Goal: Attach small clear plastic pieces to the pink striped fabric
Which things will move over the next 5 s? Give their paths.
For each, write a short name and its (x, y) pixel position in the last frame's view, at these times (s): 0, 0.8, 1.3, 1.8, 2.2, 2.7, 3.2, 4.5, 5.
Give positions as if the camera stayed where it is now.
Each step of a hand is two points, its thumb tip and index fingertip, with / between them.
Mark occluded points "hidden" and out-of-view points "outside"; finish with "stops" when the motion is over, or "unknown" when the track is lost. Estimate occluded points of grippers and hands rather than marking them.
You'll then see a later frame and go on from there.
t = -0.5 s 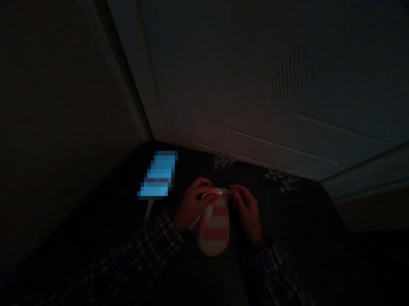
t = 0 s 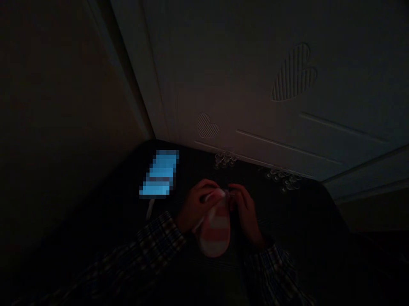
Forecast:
left hand: (221, 197)/(224, 195) (221, 195)/(222, 192) (222, 197)/(224, 192) (215, 188)/(215, 187) (219, 193)/(219, 187) (218, 196)/(221, 187) (217, 194)/(217, 185) (215, 189)/(219, 189) (214, 189)/(219, 189)
right hand: (237, 192)/(230, 190) (234, 193)/(230, 190) (237, 192)/(228, 200) (231, 196)/(233, 181) (235, 194)/(232, 185) (236, 191)/(230, 201) (230, 195)/(230, 187) (233, 195)/(229, 200) (239, 192)/(233, 197)

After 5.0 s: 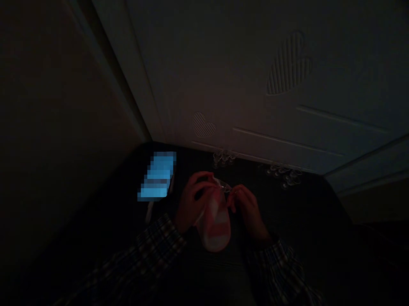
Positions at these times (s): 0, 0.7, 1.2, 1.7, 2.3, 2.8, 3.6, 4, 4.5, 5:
left hand: (214, 188)/(219, 187) (214, 187)/(217, 185) (216, 189)/(220, 190) (212, 185)/(215, 182) (210, 187)/(214, 182) (212, 187)/(212, 181) (210, 187)/(211, 184) (211, 188)/(213, 187) stops
right hand: (239, 190)/(233, 195) (239, 192)/(233, 195) (235, 194)/(231, 196) (231, 196)/(230, 194) (231, 197)/(229, 197) (233, 196)/(230, 196) (233, 197)/(230, 197) (235, 196)/(230, 198) (234, 196)/(230, 197) (231, 198)/(229, 196)

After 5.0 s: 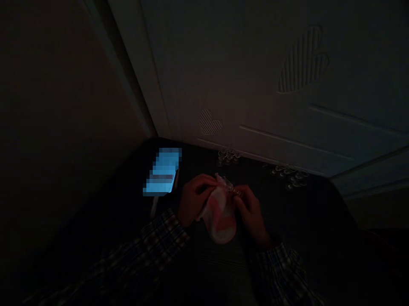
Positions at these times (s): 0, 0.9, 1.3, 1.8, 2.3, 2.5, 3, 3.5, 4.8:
left hand: (215, 187)/(218, 187) (215, 188)/(219, 186) (218, 190)/(222, 188) (214, 185)/(217, 182) (220, 190)/(224, 188) (223, 192)/(227, 189) (219, 189)/(223, 187) (219, 189)/(223, 188) (217, 188)/(217, 188)
right hand: (235, 197)/(232, 195) (236, 195)/(232, 205) (238, 193)/(235, 204) (232, 196)/(229, 200) (236, 192)/(232, 196) (236, 193)/(233, 196) (233, 195)/(230, 198) (231, 198)/(228, 199) (232, 197)/(233, 189)

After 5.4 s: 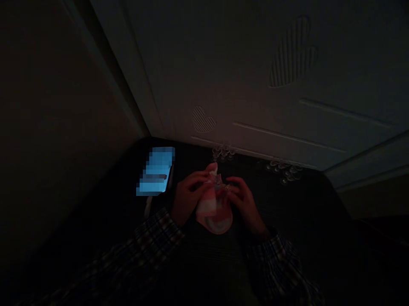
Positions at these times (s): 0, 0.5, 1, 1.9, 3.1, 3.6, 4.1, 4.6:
left hand: (212, 184)/(212, 184) (215, 189)/(215, 190) (215, 190)/(215, 184) (211, 186)/(212, 186) (216, 190)/(215, 186) (214, 187)/(213, 186) (218, 195)/(217, 191) (215, 188)/(215, 187)
right hand: (228, 193)/(229, 181) (233, 188)/(229, 197) (229, 191)/(229, 182) (230, 190)/(229, 189) (236, 184)/(231, 190) (231, 190)/(232, 179) (239, 185)/(232, 199) (233, 189)/(232, 181)

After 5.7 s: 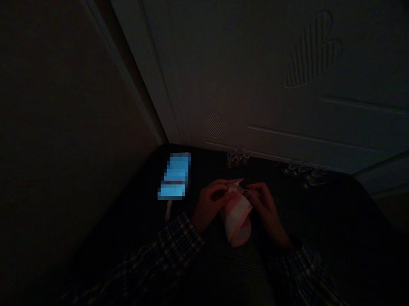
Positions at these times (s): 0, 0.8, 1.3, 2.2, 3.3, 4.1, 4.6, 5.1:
left hand: (236, 196)/(236, 195) (231, 193)/(236, 192) (231, 190)/(230, 189) (234, 194)/(237, 189) (238, 200)/(242, 200) (234, 197)/(236, 195) stops
right hand: (251, 196)/(250, 191) (247, 198)/(247, 194) (246, 200)/(245, 198) (249, 198)/(247, 198) (254, 198)/(250, 204) (251, 194)/(246, 186) (256, 190)/(246, 198) (255, 191)/(249, 187)

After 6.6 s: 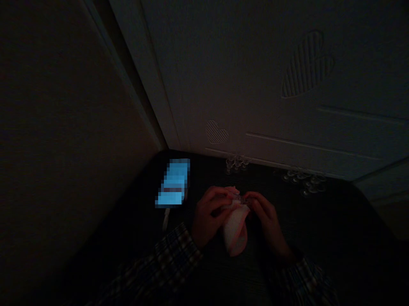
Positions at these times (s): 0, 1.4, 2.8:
right hand: (252, 202)/(244, 200) (246, 206)/(246, 200) (243, 212)/(240, 208)

